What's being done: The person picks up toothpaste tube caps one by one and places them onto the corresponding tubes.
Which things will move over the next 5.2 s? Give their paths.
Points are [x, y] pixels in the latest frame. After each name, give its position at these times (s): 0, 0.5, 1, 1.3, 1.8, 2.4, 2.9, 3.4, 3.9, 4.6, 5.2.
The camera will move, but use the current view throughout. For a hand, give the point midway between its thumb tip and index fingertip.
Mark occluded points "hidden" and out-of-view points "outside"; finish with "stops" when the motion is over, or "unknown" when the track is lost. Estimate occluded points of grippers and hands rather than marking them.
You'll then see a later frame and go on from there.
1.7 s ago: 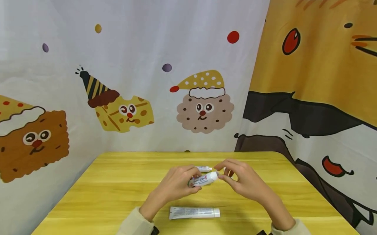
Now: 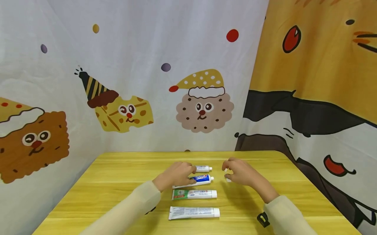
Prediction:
wide white toothpaste cap: [229, 180] [228, 179] [228, 178] [228, 177] [227, 169] [222, 168] [222, 170] [220, 173] stops
left hand: [197, 181] [196, 184] [197, 185] [197, 184] [198, 178] [202, 179] [205, 184] stops

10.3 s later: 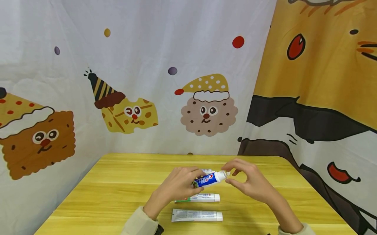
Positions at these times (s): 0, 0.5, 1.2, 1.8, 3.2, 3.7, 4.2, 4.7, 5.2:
blue Crest toothpaste tube: [200, 182] [201, 182] [200, 182] [201, 183] [201, 182] [202, 182] [199, 178] [199, 176] [199, 174]

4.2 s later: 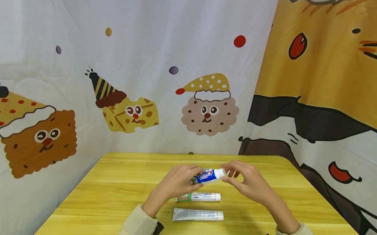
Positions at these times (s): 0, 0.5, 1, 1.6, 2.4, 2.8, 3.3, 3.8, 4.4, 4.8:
blue Crest toothpaste tube: [200, 178] [195, 169] [201, 170] [206, 178] stops
small white toothpaste tube: [207, 170] [207, 170] [207, 170] [207, 170] [207, 170] [207, 170] [202, 171] [202, 170] [204, 158] [203, 157]
wide white toothpaste cap: [221, 173] [221, 171] [220, 172] [219, 180] stops
small white toothpaste cap: hidden hidden hidden [230, 172] [230, 172] [230, 172] hidden hidden [232, 161] [230, 156]
left hand: [205, 181] [204, 179] [205, 177] [202, 184] [205, 179] [200, 167] [204, 172] [201, 172] [203, 159] [202, 161]
right hand: [223, 176] [228, 175] [229, 175] [231, 174] [230, 174] [226, 167] [228, 172] [230, 173] [230, 164] [228, 158]

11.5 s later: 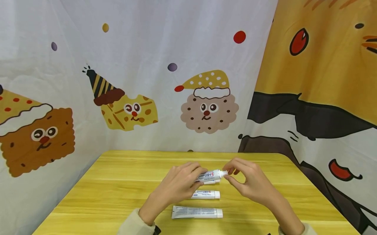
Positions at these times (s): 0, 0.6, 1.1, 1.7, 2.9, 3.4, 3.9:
small white toothpaste tube: [204, 176] [205, 177] [205, 178] [205, 176] [201, 169] stops
small white toothpaste cap: [224, 173] [224, 174] [224, 173] [225, 172] [216, 169] stops
left hand: [207, 179] [207, 180] [207, 181] [208, 180] [202, 170] [203, 171] [194, 165]

